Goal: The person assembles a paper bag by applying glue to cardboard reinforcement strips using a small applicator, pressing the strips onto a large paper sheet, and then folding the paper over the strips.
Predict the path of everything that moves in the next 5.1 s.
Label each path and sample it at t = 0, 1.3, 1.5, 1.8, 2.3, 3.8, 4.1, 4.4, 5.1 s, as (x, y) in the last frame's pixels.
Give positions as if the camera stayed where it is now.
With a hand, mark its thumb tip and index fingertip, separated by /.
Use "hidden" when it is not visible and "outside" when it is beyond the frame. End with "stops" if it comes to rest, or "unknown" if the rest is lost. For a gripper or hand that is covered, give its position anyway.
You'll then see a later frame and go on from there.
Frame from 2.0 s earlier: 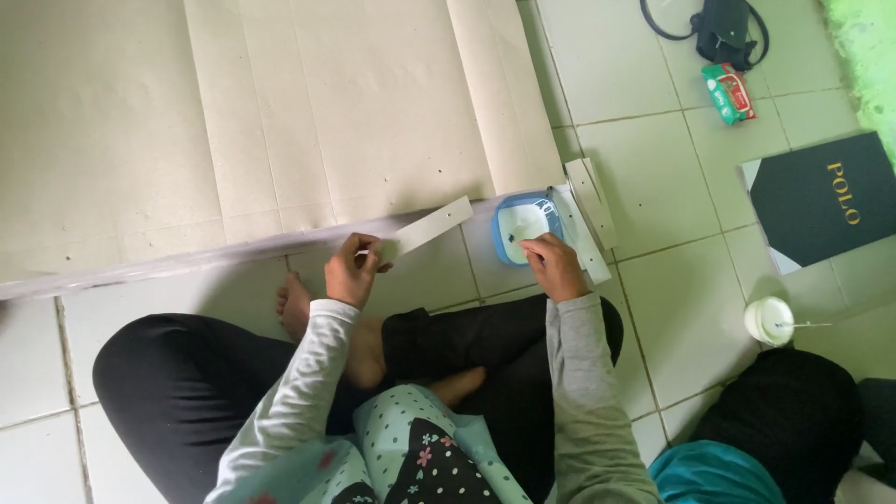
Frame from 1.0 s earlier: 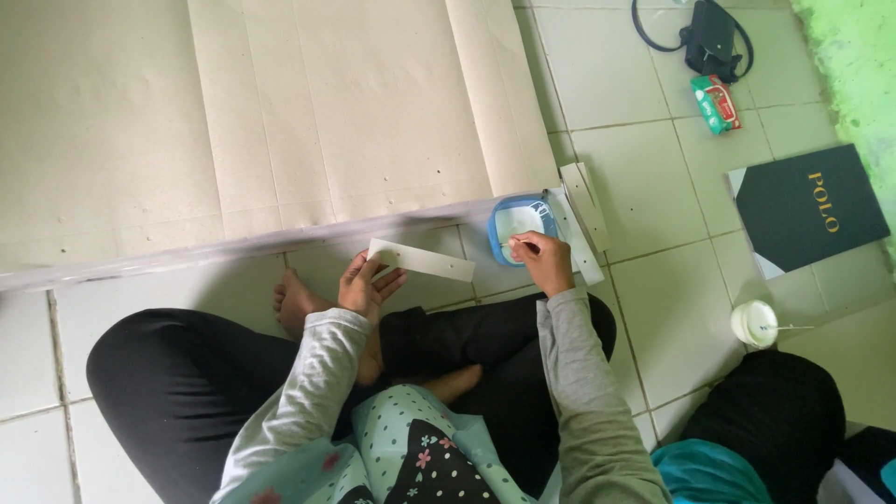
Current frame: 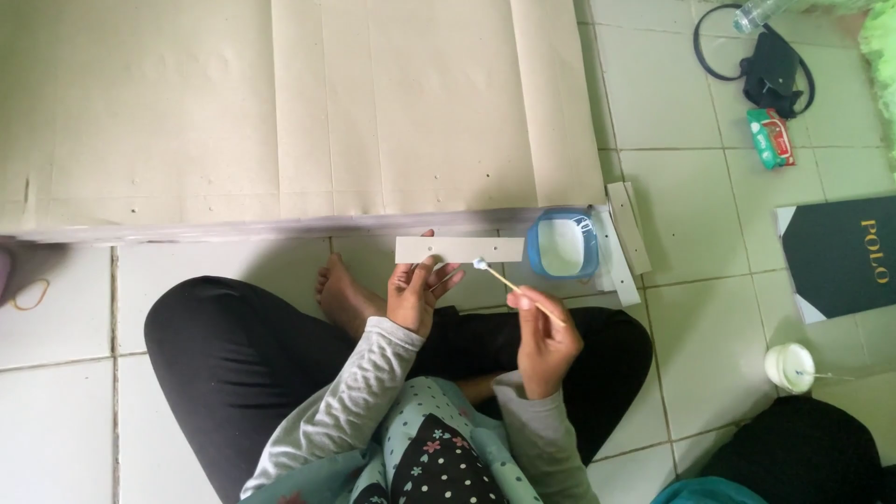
white cardboard strip with two holes: (459, 249) (461, 246) (461, 246) (459, 247) (457, 249) (457, 246) (459, 243) (469, 250) (473, 297)
thin wooden glue applicator stick: (517, 290) (505, 277) (499, 283) (497, 271) (473, 284) (580, 255) (587, 250) stops
left hand: (432, 260)/(431, 253) (428, 260)/(435, 270) (427, 260)/(435, 271) (428, 260)/(436, 271) (427, 261)/(434, 271) (421, 258)/(425, 267) (419, 258)/(424, 263) (426, 263)/(431, 266) (443, 281)/(466, 280)
right hand: (523, 299)/(521, 289) (511, 278)/(504, 271) (501, 285)/(494, 278) (501, 275)/(494, 266) (479, 289)/(468, 282) (585, 259)/(591, 256) (590, 253)/(614, 232) (494, 283)/(506, 250) (512, 331)/(494, 313)

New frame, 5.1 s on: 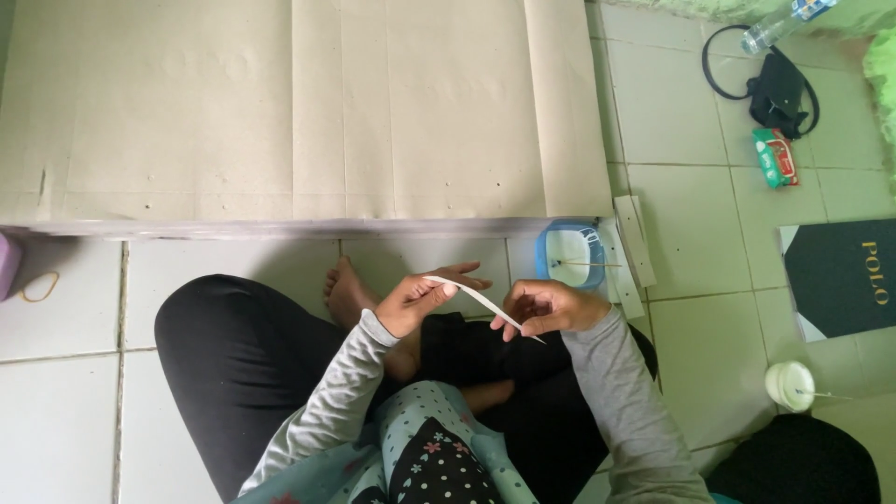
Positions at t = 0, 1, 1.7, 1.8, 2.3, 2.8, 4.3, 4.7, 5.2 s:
white cardboard strip with two holes: (484, 301) (474, 200) (471, 205) stops
left hand: (456, 284)/(479, 284) (423, 226)/(416, 195) (434, 226)/(427, 191) (438, 223)/(432, 193) stops
right hand: (521, 337)/(503, 318) (501, 208)/(493, 194) (497, 215)/(490, 202) (496, 216)/(489, 202) (503, 217)/(494, 191) (511, 222)/(500, 189) (511, 218)/(505, 205) (513, 208)/(507, 201) (511, 217)/(506, 209)

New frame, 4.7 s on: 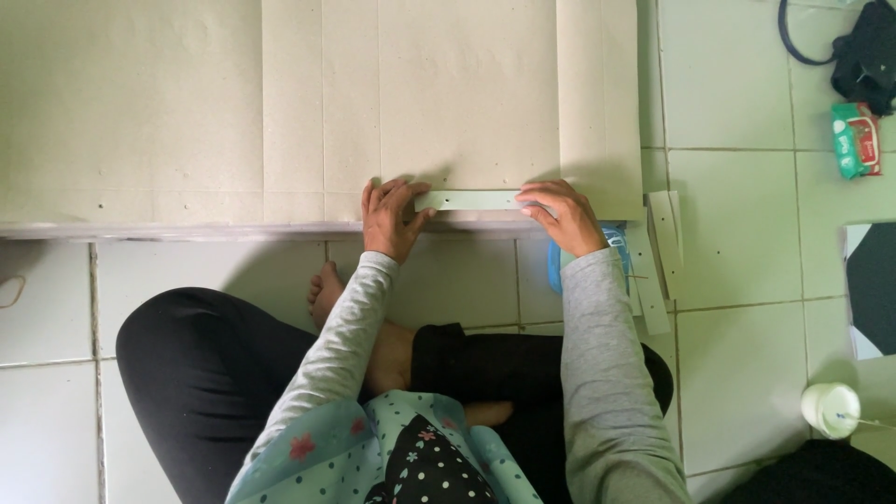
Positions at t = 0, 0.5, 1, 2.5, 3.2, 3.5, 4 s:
white cardboard strip with two holes: (477, 200) (476, 205) (475, 207) (473, 223) (473, 236) (475, 223) (473, 233)
large creased beige paper sheet: (316, 109) (316, 109) (316, 109) (315, 120) (316, 132) stops
left hand: (434, 214)/(426, 190) (434, 220)/(428, 192) (433, 220)/(428, 193) (432, 235)/(425, 204) (432, 249)/(426, 221) stops
right hand: (523, 209)/(517, 200) (521, 217)/(516, 207) (522, 218)/(516, 208) (520, 236)/(513, 219) (521, 249)/(512, 231) (525, 234)/(518, 219) (519, 247)/(514, 228)

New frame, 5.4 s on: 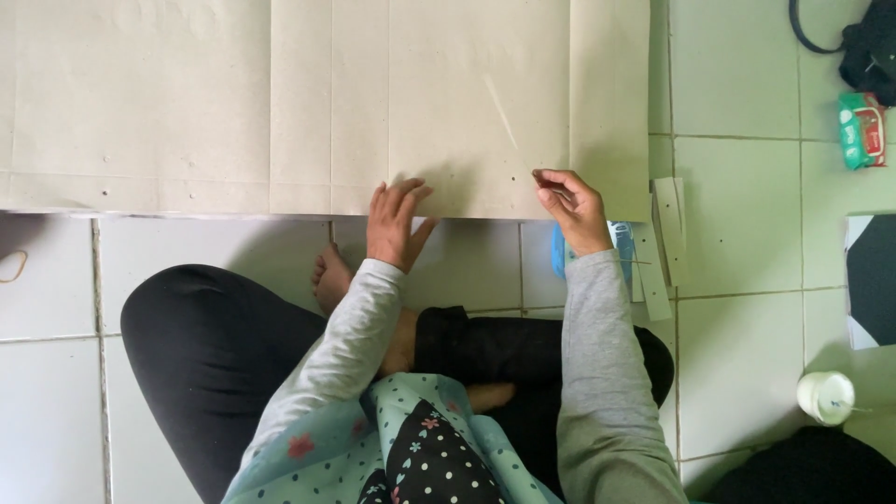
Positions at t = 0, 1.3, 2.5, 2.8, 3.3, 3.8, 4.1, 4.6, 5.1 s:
white cardboard strip with two holes: (511, 134) (451, 179) (392, 191) (396, 190) (473, 144) (432, 175) (466, 179) (492, 207) (492, 213)
left hand: (435, 221)/(430, 188) (452, 219)/(448, 222) (456, 220)/(455, 214) (459, 219)/(455, 209) (453, 221)/(450, 215) (456, 229)/(453, 214) (456, 222)/(451, 215) (457, 218)/(451, 218) (464, 223)/(455, 218)
right hand: (538, 193)/(539, 174) (492, 205)/(488, 176) (448, 212)/(435, 163) (448, 215)/(437, 164) (515, 201)/(518, 148) (477, 208)/(478, 157) (513, 208)/(512, 163) (541, 223)/(537, 188) (538, 227)/(533, 199)

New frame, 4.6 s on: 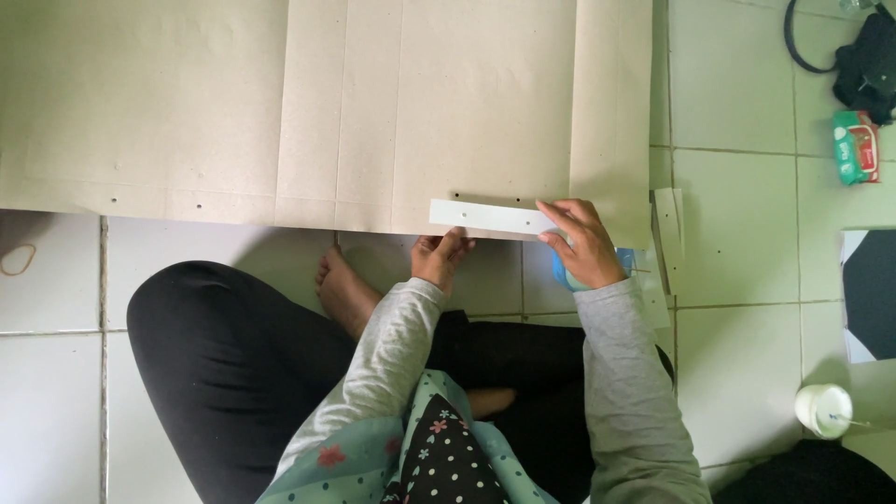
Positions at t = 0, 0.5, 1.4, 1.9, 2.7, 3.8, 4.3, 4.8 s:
large creased beige paper sheet: (328, 113) (325, 115) (325, 117) (327, 117) (343, 115) stops
left hand: (459, 229)/(454, 228) (467, 234)/(457, 228) (452, 229)/(450, 229) (456, 228)/(450, 231) (456, 227)/(448, 231) (468, 228)/(457, 228) (506, 225)/(496, 232) (504, 227)/(497, 234)
right hand: (542, 235)/(538, 200) (539, 239)/(534, 211) (529, 241)/(523, 214) (529, 240)/(522, 215) (525, 242)/(518, 218) (522, 240)/(518, 215) (520, 237)/(514, 217) (518, 227)/(511, 214)

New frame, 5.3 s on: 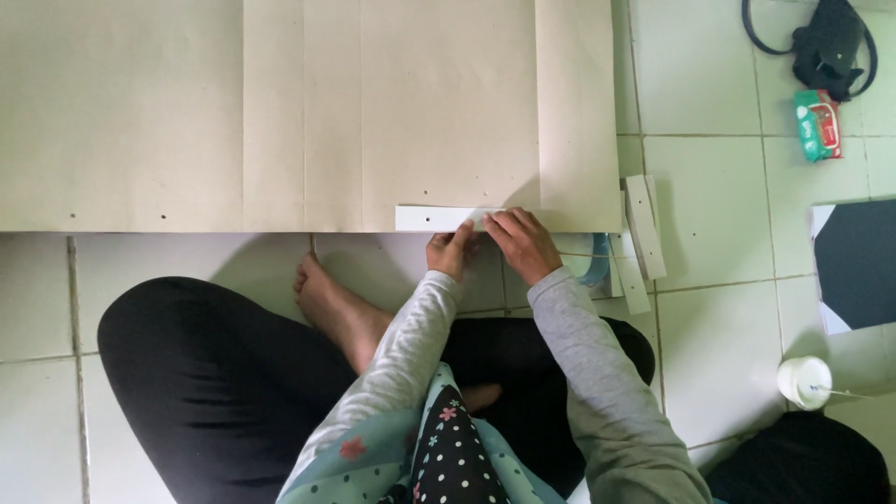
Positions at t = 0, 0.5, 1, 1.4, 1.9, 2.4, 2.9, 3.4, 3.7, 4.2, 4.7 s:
white cardboard strip with two holes: (455, 218) (457, 219) (467, 208) (467, 204) (464, 204) (463, 202) (464, 201) (462, 204) (463, 205) (465, 201) (468, 186)
large creased beige paper sheet: (304, 115) (299, 115) (293, 108) (294, 104) (288, 104) (286, 105) (286, 105) (286, 105) (286, 105) (288, 108) (298, 100)
left hand: (472, 220)/(466, 227) (423, 220)/(420, 229) (434, 209)/(426, 216) (435, 204)/(425, 219) (434, 204)/(423, 221) (444, 234)/(437, 230) (433, 229)/(449, 196) (428, 234)/(441, 202) (423, 235)/(443, 207) (435, 214)/(436, 208) (431, 189)/(433, 185)
right hand: (495, 227)/(484, 221) (493, 227)/(486, 222) (502, 215)/(492, 207) (475, 220)/(470, 199) (474, 225)/(461, 203) (472, 227)/(465, 202) (479, 221)/(467, 202) (492, 216)/(503, 191) (491, 217)/(499, 199) (498, 215)/(497, 202) (507, 181)/(502, 181)

